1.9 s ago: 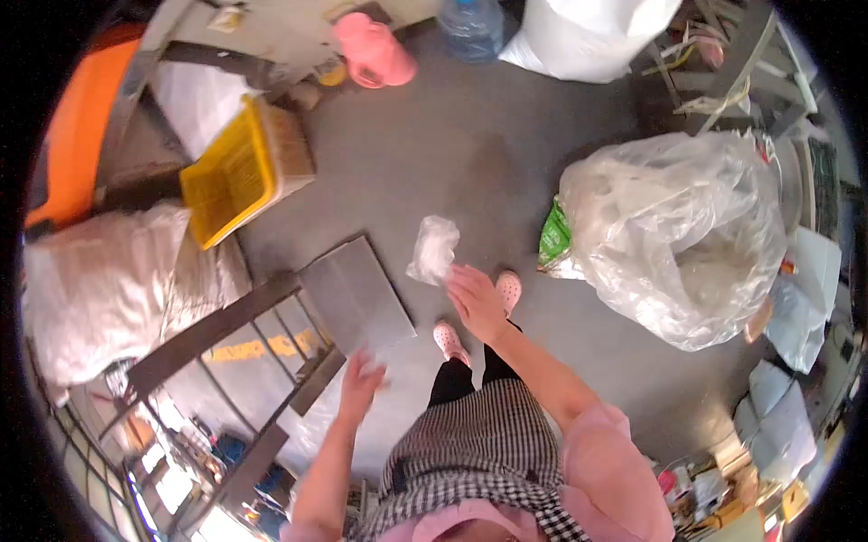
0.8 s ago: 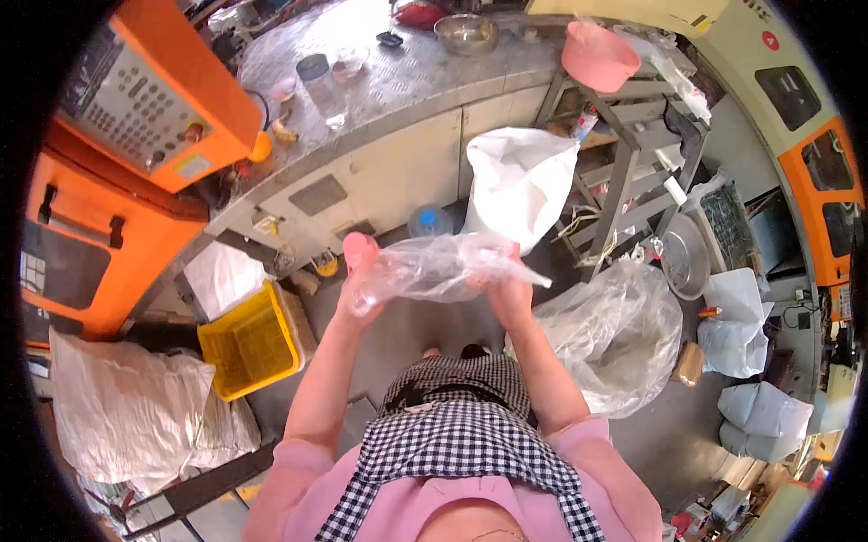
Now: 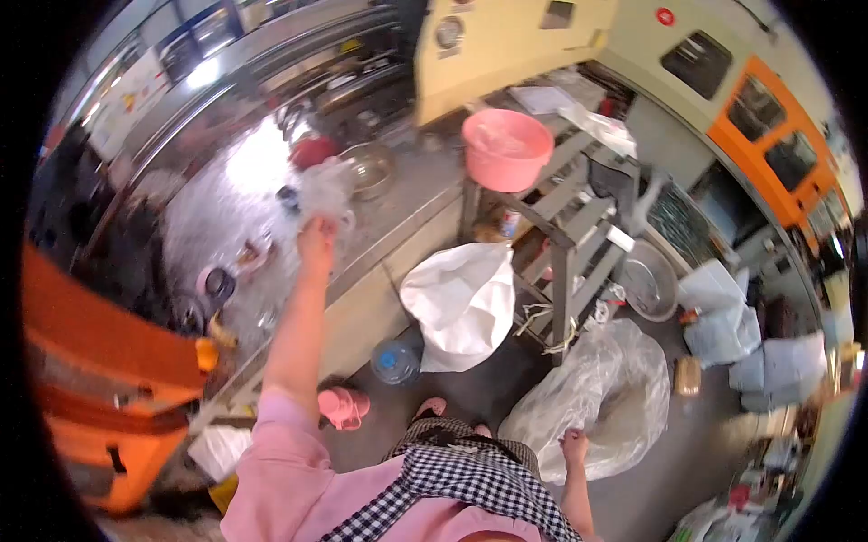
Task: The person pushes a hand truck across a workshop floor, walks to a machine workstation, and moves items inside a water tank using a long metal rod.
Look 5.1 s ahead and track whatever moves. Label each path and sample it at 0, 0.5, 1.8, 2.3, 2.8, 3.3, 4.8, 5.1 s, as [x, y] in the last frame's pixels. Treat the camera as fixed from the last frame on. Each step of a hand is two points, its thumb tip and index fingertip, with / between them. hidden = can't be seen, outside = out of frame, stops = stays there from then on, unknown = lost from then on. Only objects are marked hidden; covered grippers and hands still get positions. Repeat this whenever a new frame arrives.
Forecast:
long metal rod: hidden hidden hidden hidden hidden [754, 302] [724, 285] [726, 284]
left hand: [319, 218]/[319, 215] [362, 206]/[346, 197] [670, 512]/[667, 509] [683, 471]/[682, 465] [748, 411]/[745, 412] [744, 396]/[742, 396] [774, 355]/[773, 359] [773, 358]/[771, 362]
right hand: [564, 429]/[566, 428] [509, 518]/[519, 523] outside outside [760, 454]/[759, 453] [772, 406]/[772, 407] [737, 326]/[734, 323] [738, 321]/[736, 322]

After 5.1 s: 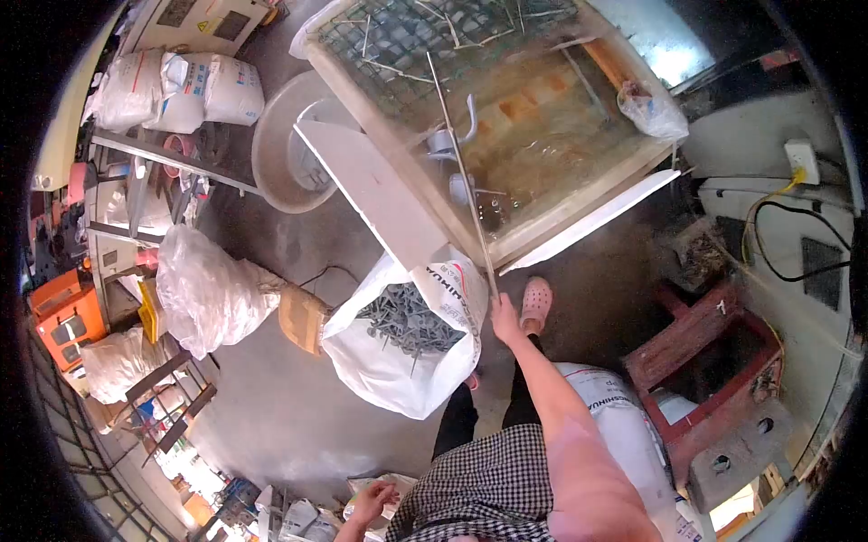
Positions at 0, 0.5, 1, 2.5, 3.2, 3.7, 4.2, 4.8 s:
long metal rod: [462, 178] [557, 292] [575, 248] [601, 257] [583, 249] [616, 222] [566, 179] [533, 138]
gray molded plastic part: [461, 187] [461, 187] [461, 187] [453, 176] [441, 149] hidden hidden hidden
left hand: [391, 487]/[394, 486] [383, 481]/[388, 480] [388, 487]/[393, 486] [376, 468]/[381, 468] [382, 459]/[387, 457] [380, 453]/[385, 450] [383, 449]/[387, 447] [400, 434]/[403, 431]
right hand: [494, 306]/[497, 300] [657, 404]/[662, 398] [684, 345]/[686, 337] [696, 318]/[695, 310] [676, 308]/[675, 298] [694, 312]/[694, 298] [636, 249]/[638, 237] [591, 202]/[591, 203]

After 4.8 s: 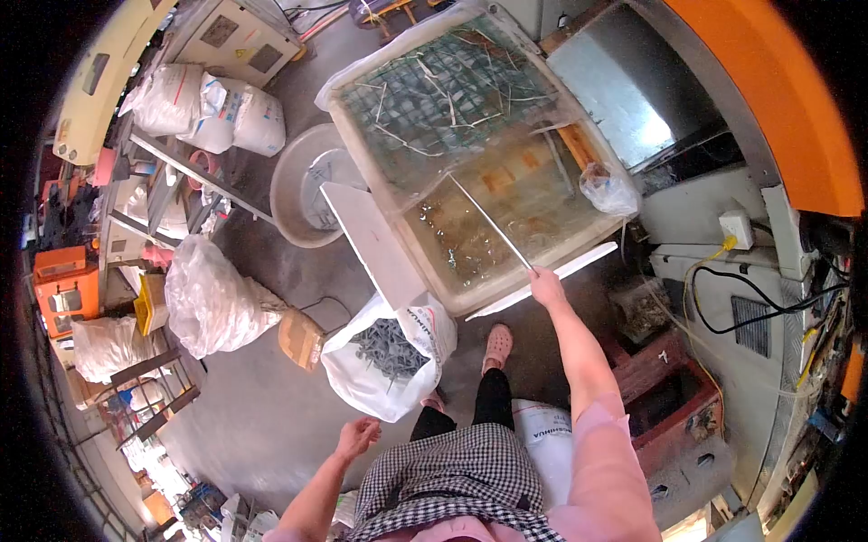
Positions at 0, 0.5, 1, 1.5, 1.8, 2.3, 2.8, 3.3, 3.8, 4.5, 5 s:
long metal rod: [491, 224] [491, 239] [484, 215] [518, 233] [506, 216] [514, 226] [496, 251] [526, 279] [550, 298] [570, 277] [586, 257]
gray plastic part with curved handle: hidden hidden hidden hidden hidden [477, 200] [477, 200] [477, 200] [478, 210] [482, 208] [490, 216]
left hand: [376, 425]/[378, 425] [378, 439]/[381, 439] [376, 435]/[379, 433] [383, 435]/[385, 434] [379, 437]/[383, 436] [374, 432]/[377, 431] [373, 441]/[375, 439] [373, 451]/[376, 452] [368, 437]/[372, 436] stops
right hand: [531, 271]/[533, 271] [537, 295]/[540, 295] [514, 262]/[517, 266] [565, 317]/[567, 316] [542, 273]/[545, 273] [557, 302]/[559, 300] [563, 321]/[566, 316] [604, 369]/[608, 358] [606, 377]/[611, 369] [659, 348]/[662, 341] [672, 322]/[675, 318]

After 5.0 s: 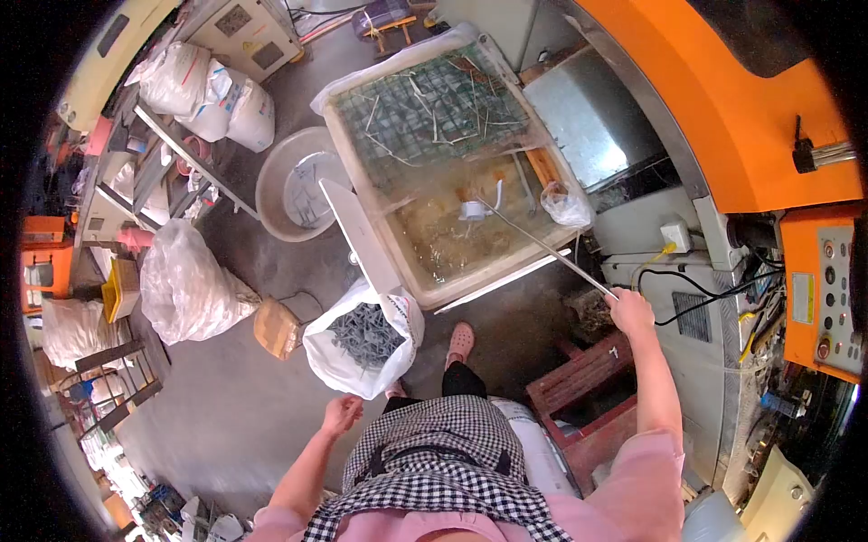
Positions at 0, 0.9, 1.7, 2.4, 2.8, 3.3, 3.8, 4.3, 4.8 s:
long metal rod: [544, 247] [524, 279] [506, 216] [505, 200] [508, 191] [510, 200] [513, 227] [490, 291] [447, 345]
left hand: [360, 401]/[361, 404] [362, 402]/[362, 403] [371, 392]/[372, 393] [379, 388]/[380, 389] [379, 381]/[380, 381] [378, 376]/[379, 376] [379, 389]/[380, 389] [371, 403]/[373, 402] [325, 442]/[327, 438]
right hand: [613, 295]/[616, 294] [576, 335]/[577, 333] [526, 269]/[525, 272] [530, 240]/[531, 242] [524, 228]/[527, 228] [530, 251]/[533, 251] [549, 302]/[551, 301] [498, 347]/[492, 352] [454, 376]/[451, 387]

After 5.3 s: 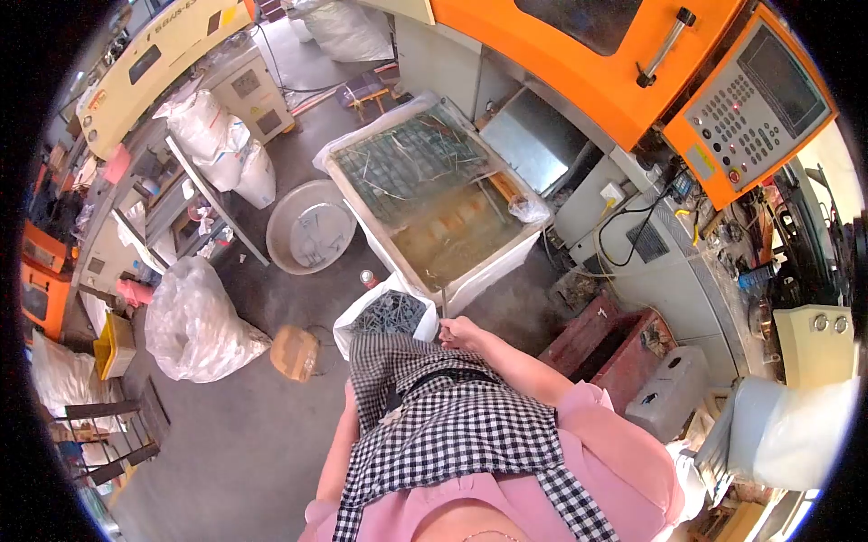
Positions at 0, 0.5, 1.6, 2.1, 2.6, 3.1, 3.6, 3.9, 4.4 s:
long metal rod: [445, 302] [435, 307] [425, 309] [428, 312] [425, 309] stops
left hand: [371, 385]/[373, 384] [426, 320]/[427, 339] [419, 352]/[415, 361] [421, 351]/[418, 361] [416, 351]/[414, 360] [419, 350]/[417, 360] [418, 349]/[416, 357] [414, 353]/[412, 362] [415, 356]/[411, 362]
right hand: [442, 317]/[443, 331] [423, 333]/[427, 350] unknown

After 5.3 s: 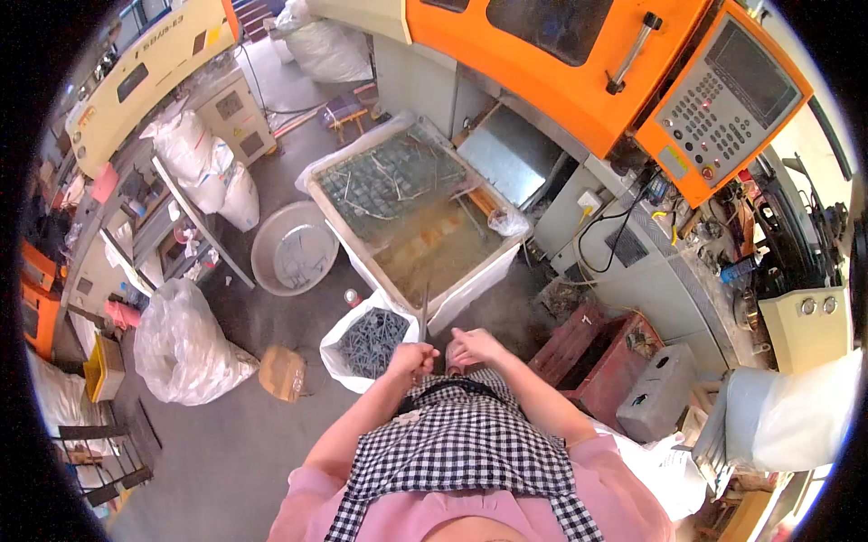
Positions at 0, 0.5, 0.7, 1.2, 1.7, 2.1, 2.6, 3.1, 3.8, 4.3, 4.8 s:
long metal rod: [425, 318] [441, 315] [434, 309] [431, 312] [429, 312] [419, 313] [415, 315] [418, 316] [420, 314] [491, 283] [541, 251]
left hand: [431, 348]/[435, 355] [434, 360]/[435, 370] [428, 362]/[430, 373] [421, 354]/[423, 367] [429, 360]/[432, 367] [423, 364]/[423, 371] [417, 363]/[421, 369] [421, 364]/[424, 371] [425, 364]/[427, 366] [394, 360]/[397, 360] [421, 341]/[424, 346]
right hand: [455, 329]/[453, 350] [421, 352]/[415, 361] [413, 353]/[410, 363] [412, 353]/[408, 363] [417, 353]/[413, 364] [411, 357]/[410, 367] [408, 355]/[399, 366] [410, 357]/[403, 367] [417, 358]/[410, 367] [509, 319]/[508, 323] [568, 274]/[570, 275]

